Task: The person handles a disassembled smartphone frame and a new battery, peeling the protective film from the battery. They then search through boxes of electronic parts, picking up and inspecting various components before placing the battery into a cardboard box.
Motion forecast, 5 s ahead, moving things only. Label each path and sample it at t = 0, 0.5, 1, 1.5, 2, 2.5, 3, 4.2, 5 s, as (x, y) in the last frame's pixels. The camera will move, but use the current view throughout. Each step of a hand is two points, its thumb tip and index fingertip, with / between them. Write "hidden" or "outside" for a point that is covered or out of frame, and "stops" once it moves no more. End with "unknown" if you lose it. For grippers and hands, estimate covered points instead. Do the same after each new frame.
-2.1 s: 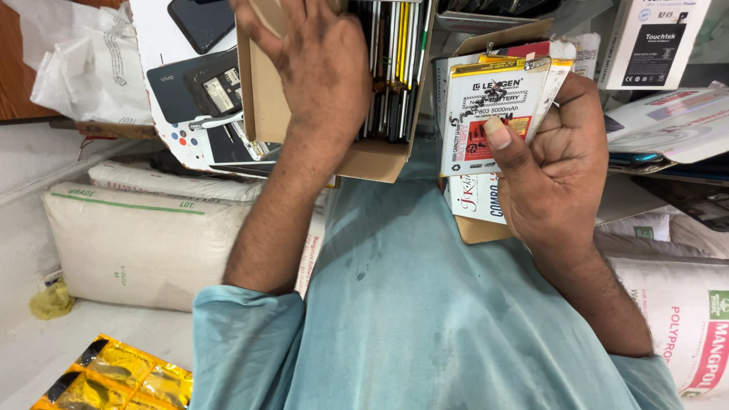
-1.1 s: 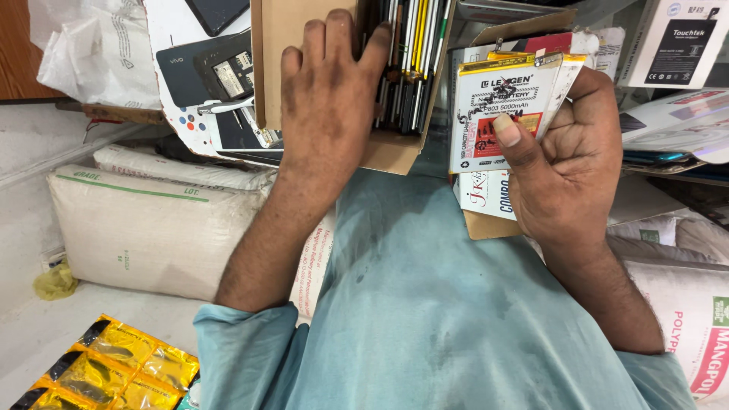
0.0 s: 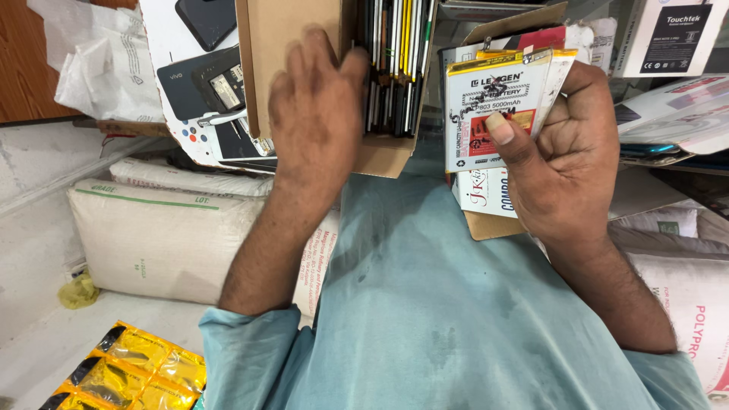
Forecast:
stack of white Lexgen phone batteries: (503, 110) (500, 115) (501, 106) (506, 107) (508, 104) (525, 98) stops
left hand: (338, 86)/(345, 67) (370, 109)/(351, 58) (369, 134)/(345, 68) (369, 109)/(351, 64) (391, 100)/(357, 61) (372, 85)/(354, 54) (373, 119)/(358, 104) (353, 121)/(363, 118) (351, 122)/(384, 114)
right hand: (500, 125)/(534, 78) (495, 125)/(531, 86) (496, 120)/(535, 69) (499, 120)/(544, 66) (502, 116)/(549, 65) (517, 112)/(567, 60) (518, 107)/(569, 56) (517, 105)/(569, 69) (518, 106)/(572, 60)

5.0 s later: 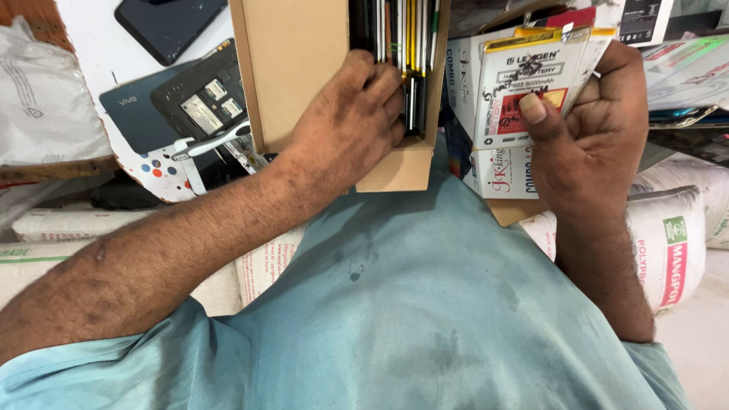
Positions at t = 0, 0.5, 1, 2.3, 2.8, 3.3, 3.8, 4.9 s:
stack of white Lexgen phone batteries: (533, 89) (541, 90) (536, 98) (549, 94) (548, 96) (550, 87) (544, 88) (542, 93)
thin dark phone battery: hidden hidden hidden (355, 38) (363, 41) (343, 82) (350, 97) hidden
left hand: (334, 133)/(368, 119) (338, 58)/(338, 43) (310, 33)/outside (361, 89)/(350, 4) (364, 49)/(351, 59) (341, 87)/(324, 110) (360, 136)/(329, 136) (334, 81)/(335, 66)
right hand: (531, 104)/(574, 50) (538, 105)/(585, 48) (532, 113)/(573, 59) (546, 107)/(586, 51) (544, 109)/(585, 54) (546, 101)/(595, 38) (539, 104)/(583, 43) (536, 107)/(580, 48)

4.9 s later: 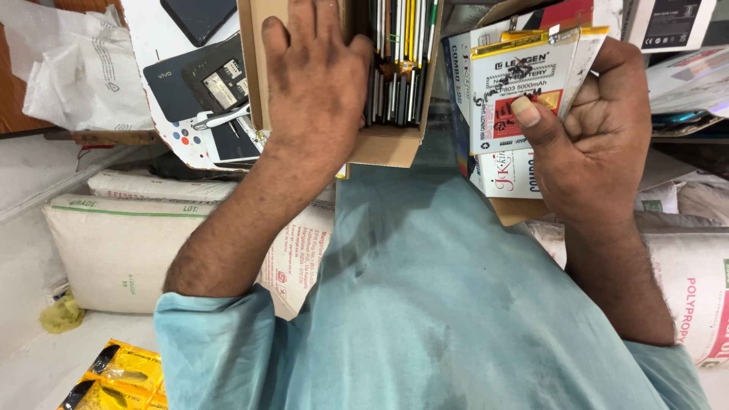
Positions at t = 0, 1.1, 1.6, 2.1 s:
stack of white Lexgen phone batteries: (530, 91) (512, 94) (505, 96) (453, 93)
left hand: (344, 75)/(344, 59) (365, 103)/(346, 50) (354, 100)/(345, 40) (359, 130)/(348, 51)
right hand: (520, 104)/(570, 49) (511, 111)/(550, 55) (504, 109)/(540, 63) (453, 103)/(482, 49)

